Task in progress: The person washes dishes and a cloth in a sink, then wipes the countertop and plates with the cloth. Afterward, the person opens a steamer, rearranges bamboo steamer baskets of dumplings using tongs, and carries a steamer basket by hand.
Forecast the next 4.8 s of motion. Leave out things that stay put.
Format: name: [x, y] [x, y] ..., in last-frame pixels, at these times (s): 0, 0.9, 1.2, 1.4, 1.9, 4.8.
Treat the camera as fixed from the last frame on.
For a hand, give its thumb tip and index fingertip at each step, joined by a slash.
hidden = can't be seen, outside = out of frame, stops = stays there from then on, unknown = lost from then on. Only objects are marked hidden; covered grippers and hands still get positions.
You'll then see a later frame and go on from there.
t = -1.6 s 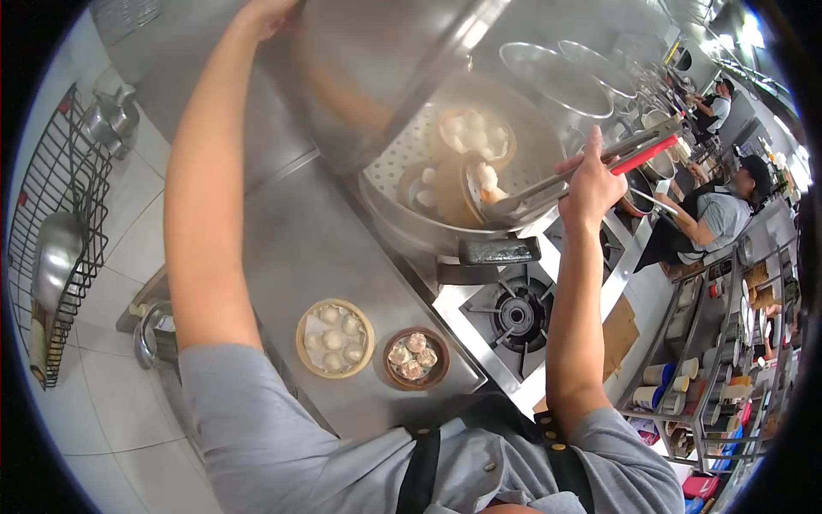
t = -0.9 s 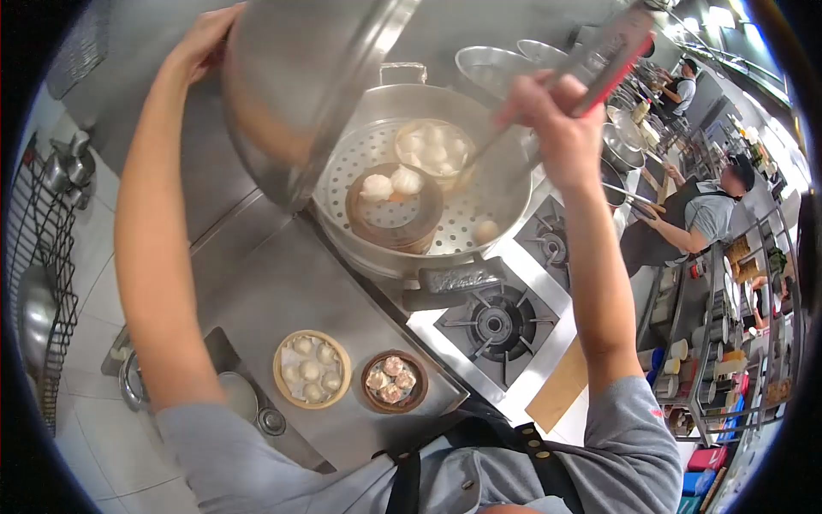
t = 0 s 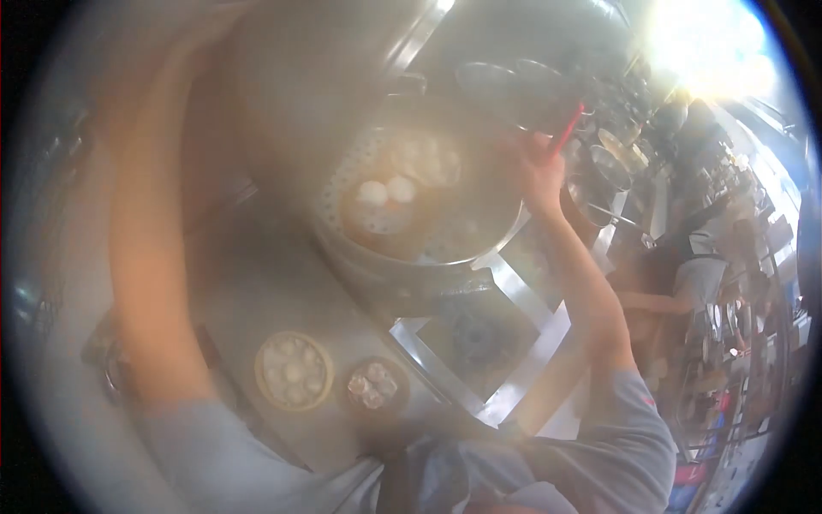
domed steel steamer lid: [315, 84] [299, 100] [305, 102] [311, 106] [363, 91] [326, 116]
red-handled metal tongs: [546, 152] [509, 157] [522, 157] [547, 123] [482, 128] [528, 400]
white dumpling with carrot slice: hidden [464, 230] [467, 217] [462, 190] [383, 216] [394, 219]
dark bamboo basket of siu mai: [374, 387] [374, 387] [374, 387] [374, 387] [374, 387] [430, 401]
left hand: outside/[270, 9] [243, 5]/[255, 15] [245, 6]/[257, 13] outside/[270, 8] outside/[287, 6] outside/[281, 9]
right hand: [509, 141]/[509, 147] [485, 141]/[489, 152] [504, 127]/[505, 139] [534, 87]/[532, 99] [447, 92]/[446, 99] [528, 377]/[538, 390]

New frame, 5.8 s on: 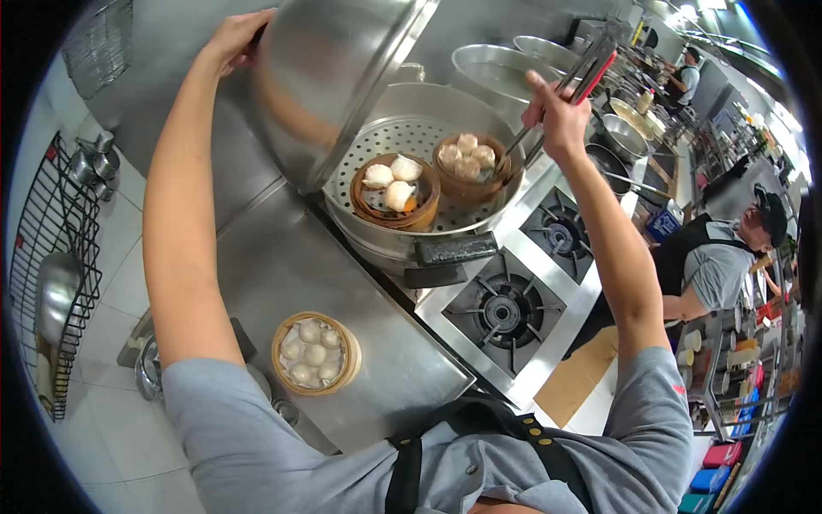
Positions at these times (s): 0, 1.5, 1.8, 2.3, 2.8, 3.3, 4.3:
domed steel steamer lid: [337, 84] [337, 79] [338, 73] [416, 104] [411, 157] stops
red-handled metal tongs: [559, 105] [461, 50] [417, 65] [611, 87] [569, 237] [106, 414] hidden
dark bamboo basket of white dumplings: [394, 191] [382, 133] [373, 143] hidden hidden hidden hidden
white dumpling with carrot slice: [399, 195] [386, 141] [369, 148] hidden hidden hidden hidden
dark bamboo basket of siu mai: [470, 164] [460, 186] [460, 186] [460, 186] hidden hidden hidden
left hand: [272, 6]/[279, 20] [261, 15]/[269, 23] [255, 15]/[264, 22] [366, 13]/[356, 27] [526, 203]/[497, 179] [114, 404]/[115, 399] [278, 349]/[300, 336]
right hand: [533, 75]/[541, 99] [427, 21]/[438, 43] [391, 50]/[398, 66] [596, 53]/[595, 65] [561, 231]/[562, 228] [191, 460]/[207, 471] [363, 346]/[361, 339]

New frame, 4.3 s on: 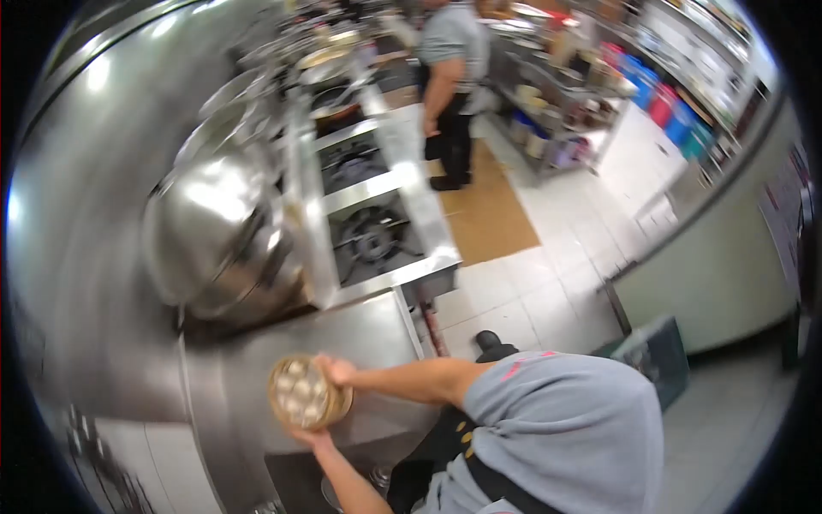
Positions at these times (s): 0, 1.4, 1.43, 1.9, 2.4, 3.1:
light bamboo basket of soup dumplings: [303, 391] [650, 123] [653, 122] [678, 113] [655, 78] [612, 41]
light bamboo basket of soup dumplings: [324, 398] [641, 137] [646, 136] [672, 125] [656, 90] [611, 52]
left hand: [282, 418]/[286, 397] [633, 106]/[638, 115] [638, 104]/[642, 113] [668, 98]/[668, 104] [647, 71]/[645, 75] [607, 36]/[606, 39]
right hand: [320, 356]/[321, 357] [671, 129]/[662, 133] [674, 128]/[666, 132] [694, 121]/[685, 120] [667, 79]/[661, 82] [617, 42]/[611, 45]

